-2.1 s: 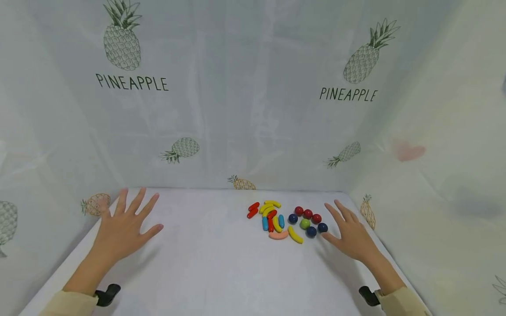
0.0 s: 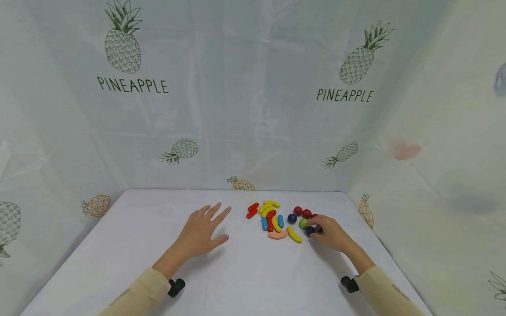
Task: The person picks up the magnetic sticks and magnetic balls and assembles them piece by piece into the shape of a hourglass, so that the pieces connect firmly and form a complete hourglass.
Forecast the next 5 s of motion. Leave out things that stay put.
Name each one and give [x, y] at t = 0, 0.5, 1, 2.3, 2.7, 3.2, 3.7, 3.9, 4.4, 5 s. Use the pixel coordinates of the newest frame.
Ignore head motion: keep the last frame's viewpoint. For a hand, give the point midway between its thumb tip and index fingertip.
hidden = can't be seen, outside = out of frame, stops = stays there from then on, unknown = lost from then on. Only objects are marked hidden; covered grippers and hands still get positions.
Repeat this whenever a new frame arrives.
pink curved magnetic stick: [278, 236] [278, 236] [278, 236] [278, 236] [276, 237] [274, 236] [274, 235] [274, 235] [271, 233] [244, 229]
left hand: [228, 225] [248, 228] [262, 229] [280, 243] [280, 242] [279, 240] [279, 238] [279, 239] [276, 237] [246, 234]

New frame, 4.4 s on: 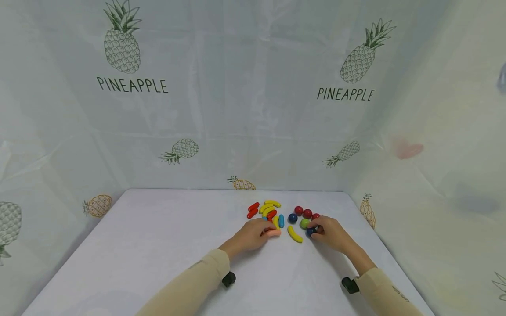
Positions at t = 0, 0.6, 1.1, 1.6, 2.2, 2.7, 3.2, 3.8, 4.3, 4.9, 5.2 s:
pink curved magnetic stick: [271, 233] [245, 229] [223, 232] [218, 234] [218, 233] [219, 233] [220, 233] [223, 233] [227, 235] stops
dark blue magnetic ball: [311, 232] [311, 231] [311, 232] [311, 232] [296, 229] [279, 229] [260, 231] [249, 233] [247, 233] [244, 233] [242, 232]
left hand: [276, 237] [247, 235] [222, 238] [217, 240] [216, 240] [216, 240] [218, 240] [221, 239] [225, 241] stops
right hand: [314, 235] [314, 235] [314, 235] [314, 235] [298, 233] [279, 232] [260, 234] [249, 236] [247, 235] [244, 234] [242, 234]

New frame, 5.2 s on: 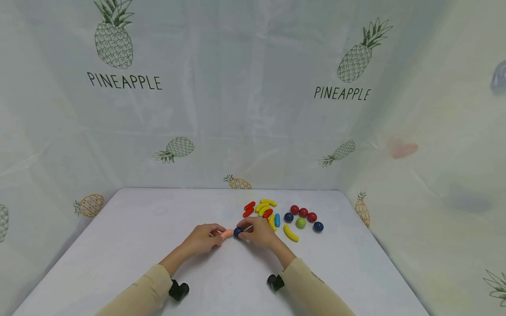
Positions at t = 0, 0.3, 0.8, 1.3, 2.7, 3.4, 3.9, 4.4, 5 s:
pink curved magnetic stick: [225, 234] [225, 235] [225, 239] [226, 241] stops
right hand: [238, 234] [238, 234] [238, 233] [238, 232] [255, 233] [286, 233] [288, 236] [288, 235] [290, 233]

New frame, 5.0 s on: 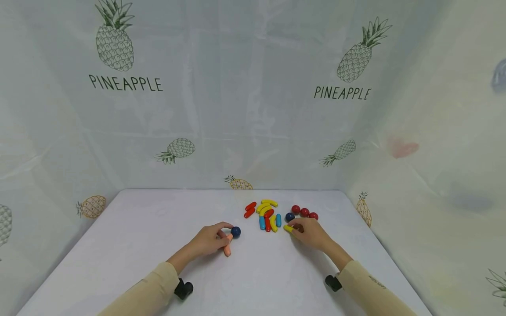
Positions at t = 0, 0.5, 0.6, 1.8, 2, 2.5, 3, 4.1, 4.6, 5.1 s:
pink curved magnetic stick: [227, 245] [227, 245] [227, 245] [226, 245] [227, 245] [227, 245] [227, 246] [229, 254] [230, 256] [230, 259]
dark blue magnetic ball: [236, 232] [236, 232] [236, 232] [235, 232] [235, 232] [235, 231] [234, 232] [229, 239] [229, 241] [227, 243]
yellow curved magnetic stick: [293, 230] [293, 230] [293, 229] [253, 227] [251, 228] [249, 230] [248, 229] [242, 231] stops
right hand: [292, 233] [292, 233] [291, 232] [253, 230] [251, 230] [249, 231] [249, 234] [244, 233] stops

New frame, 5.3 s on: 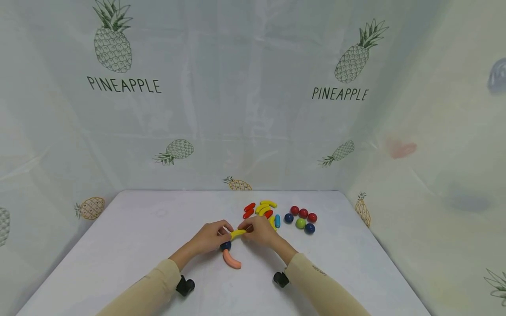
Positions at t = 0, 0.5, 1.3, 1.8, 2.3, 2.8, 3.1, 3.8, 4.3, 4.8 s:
dark blue magnetic ball: [309, 228] [309, 228] [309, 228] [309, 228] [309, 231] [303, 230] [289, 231] [257, 233] [249, 235] [248, 235]
right hand: [240, 236] [240, 237] [287, 230] [309, 231] [311, 235] [304, 234] [289, 235] [256, 236] [247, 239] [246, 239]

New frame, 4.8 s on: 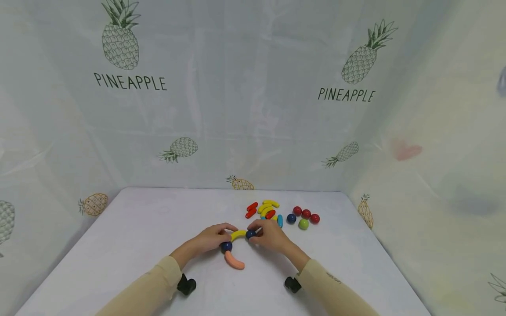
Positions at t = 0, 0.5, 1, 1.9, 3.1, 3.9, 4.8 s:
yellow curved magnetic stick: [274, 219] [274, 219] [274, 219] [274, 219] [275, 225] [279, 236] [277, 239]
right hand: [248, 238] [246, 237] [246, 235] [248, 235] [273, 231] [280, 242] [277, 243]

